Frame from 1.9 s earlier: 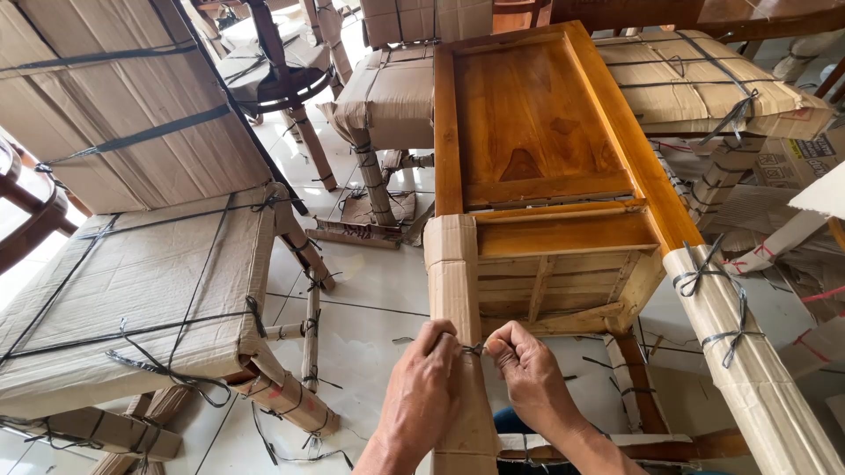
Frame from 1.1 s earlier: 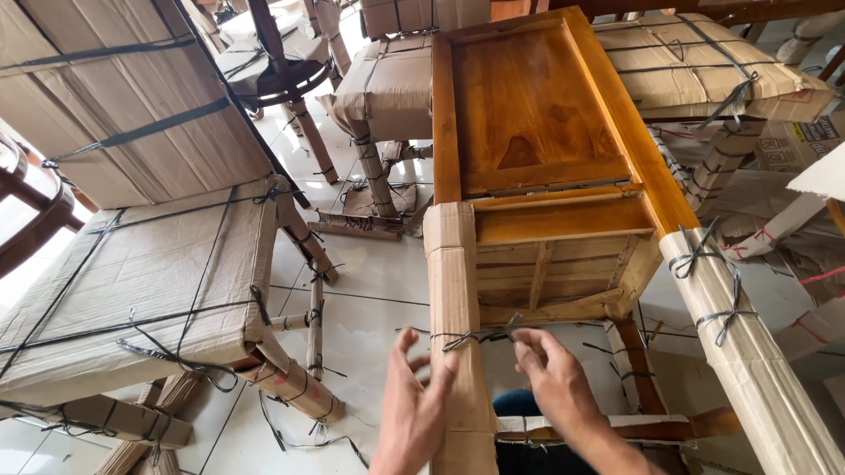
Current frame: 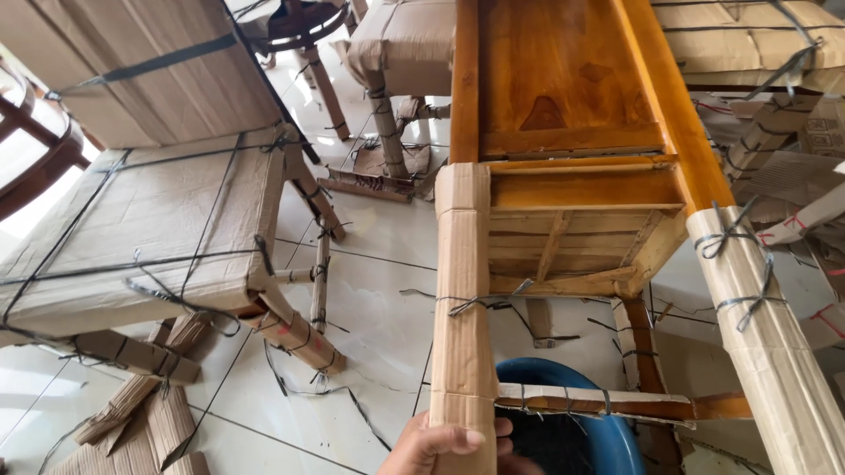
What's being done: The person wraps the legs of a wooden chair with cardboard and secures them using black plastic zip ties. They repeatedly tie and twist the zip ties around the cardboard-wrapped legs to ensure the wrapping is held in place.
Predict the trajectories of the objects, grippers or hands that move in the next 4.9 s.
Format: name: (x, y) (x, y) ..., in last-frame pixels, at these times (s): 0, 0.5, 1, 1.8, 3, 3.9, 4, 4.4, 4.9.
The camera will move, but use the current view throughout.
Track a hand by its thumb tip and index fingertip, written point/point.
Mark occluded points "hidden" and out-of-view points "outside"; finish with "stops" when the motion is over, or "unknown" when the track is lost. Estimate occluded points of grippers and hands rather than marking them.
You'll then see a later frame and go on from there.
left hand: (471, 432)/(471, 413) (467, 430)/(475, 404) (473, 411)/(492, 427) (429, 374)/(495, 433) (427, 373)/(492, 436) (426, 369)/(490, 434) (427, 369)/(491, 434) (428, 370)/(491, 436) (429, 369)/(502, 427)

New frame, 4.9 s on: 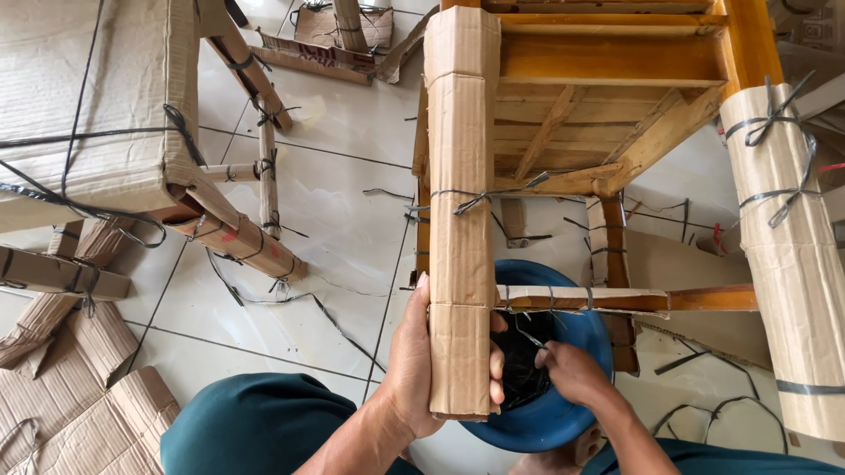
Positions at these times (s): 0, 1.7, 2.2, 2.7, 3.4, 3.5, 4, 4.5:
black plastic tie: (533, 339) (454, 322) (453, 336) (456, 337) (494, 337) (495, 335) (503, 302) (468, 289)
left hand: (420, 275)/(506, 332) (398, 312)/(425, 292) unknown
right hand: (541, 348)/(538, 370) (489, 307)/(501, 332) (470, 350)/(441, 339) (451, 354)/(428, 315) (519, 313)/(520, 353) (515, 313)/(518, 352) (566, 276)/(562, 244) (471, 338)/(464, 317)

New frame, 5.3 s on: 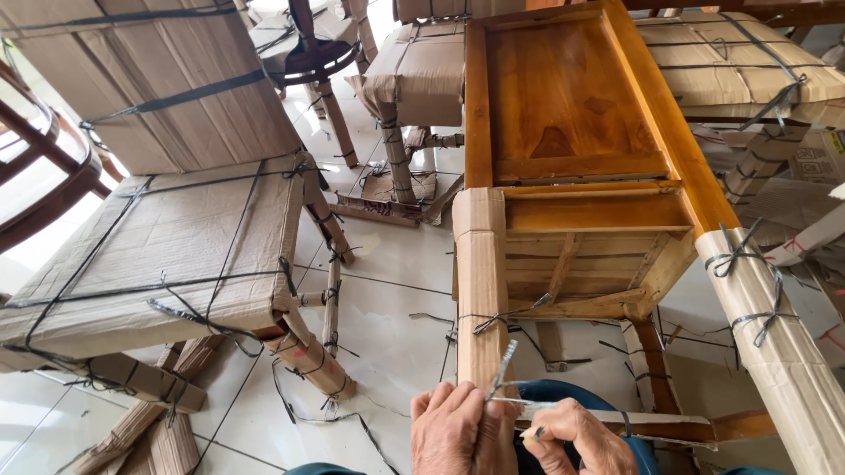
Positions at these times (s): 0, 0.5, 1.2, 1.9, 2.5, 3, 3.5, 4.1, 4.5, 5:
black plastic tie: (500, 391) (514, 409) (510, 409) (515, 415) (496, 417) (487, 443) (500, 441) (505, 439) (514, 432) (505, 443)
left hand: (498, 400)/(496, 425) (517, 427)/(509, 438) (524, 415)/(499, 444) (516, 418)/(511, 424) (501, 409)/(503, 423) (474, 400)/(463, 363) (508, 447)/(488, 446) (504, 446)/(487, 457) (488, 424)/(503, 437) (472, 407)/(481, 440)
right hand: (531, 421)/(535, 431) (515, 407)/(519, 414) (537, 415)/(540, 424) (556, 404)/(563, 419) (505, 433)/(518, 390) (504, 436)/(504, 444) (501, 424)/(501, 447) (530, 428)/(536, 443) (515, 445)/(512, 457) (554, 449)/outside

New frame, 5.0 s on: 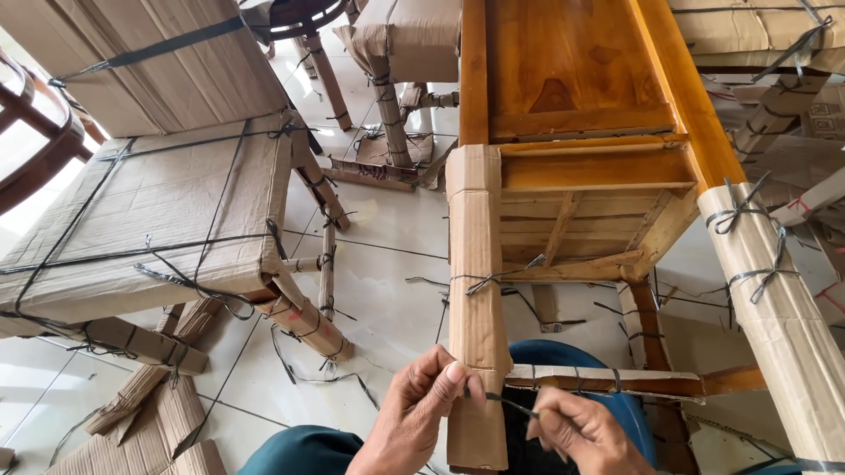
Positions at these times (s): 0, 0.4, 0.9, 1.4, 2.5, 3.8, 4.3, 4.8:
black plastic tie: (494, 397) (490, 401) (502, 388) (474, 402) (512, 373) (501, 380) stops
left hand: (460, 362)/(469, 394) (470, 363)/(458, 398) (473, 351)/(483, 377) (412, 390)/(421, 355) (497, 381)/(494, 400) (497, 378)/(497, 394) (492, 388)/(496, 397) (494, 387)/(491, 397)
right hand: (543, 403)/(535, 432) (535, 386)/(528, 411) (525, 379)/(525, 414) (521, 379)/(516, 409) (560, 362)/(551, 395) (510, 395)/(503, 377) (518, 374)/(518, 401) (536, 380)/(520, 374)

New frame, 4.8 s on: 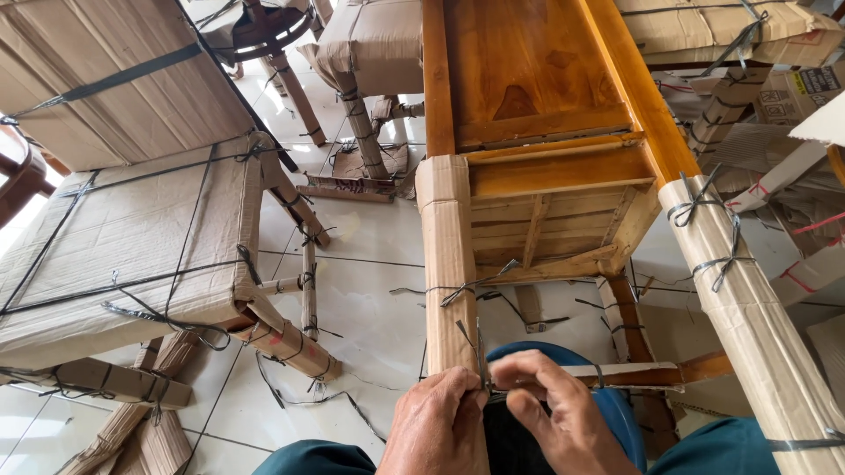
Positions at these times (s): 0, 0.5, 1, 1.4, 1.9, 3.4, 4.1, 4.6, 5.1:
left hand: (475, 396)/(472, 406) (479, 397)/(474, 405) (483, 397)/(477, 403) (480, 392)/(478, 399) (477, 389)/(477, 401) (476, 383)/(477, 398) (479, 375)/(447, 409) (472, 366)/(455, 396) (469, 370)/(456, 358)
right hand: (513, 386)/(500, 381) (499, 385)/(501, 412) (517, 373)/(525, 428) (498, 390)/(499, 403) (501, 389)/(502, 421) (478, 397)/(489, 396) (478, 396)/(488, 392) (482, 393)/(479, 384) (488, 406)/(474, 387)

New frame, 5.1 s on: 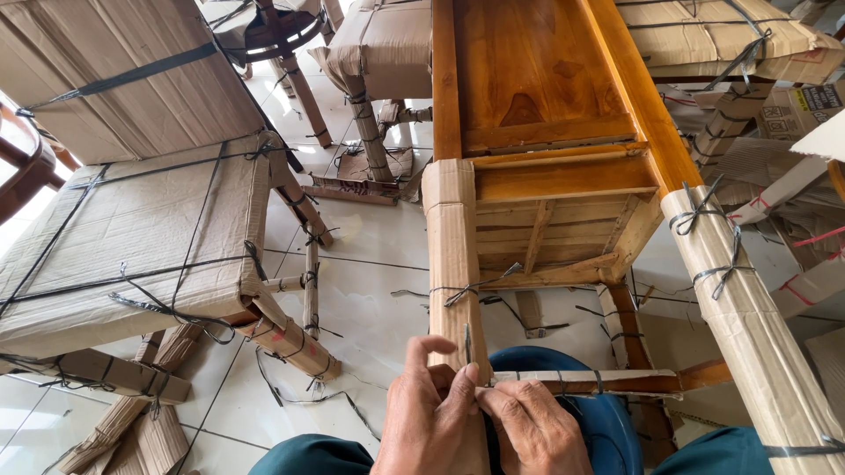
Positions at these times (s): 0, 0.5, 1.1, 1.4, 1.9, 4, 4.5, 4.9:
black plastic tie: (477, 380) (478, 393) (480, 403) (479, 400) (468, 408) (473, 401) stops
left hand: (472, 371)/(459, 358) (464, 413)/(458, 386) (479, 415)/(478, 409) (476, 413)/(470, 406) (444, 406)/(439, 406) (477, 227)/(437, 219) (480, 239)/(446, 225) (478, 238)/(446, 227)
right hand: (489, 407)/(476, 388) (486, 404)/(483, 410) (487, 397)/(484, 414) (489, 393)/(483, 406) (496, 402)/(502, 424) (496, 387)/(492, 406) (543, 429)/(535, 445) outside

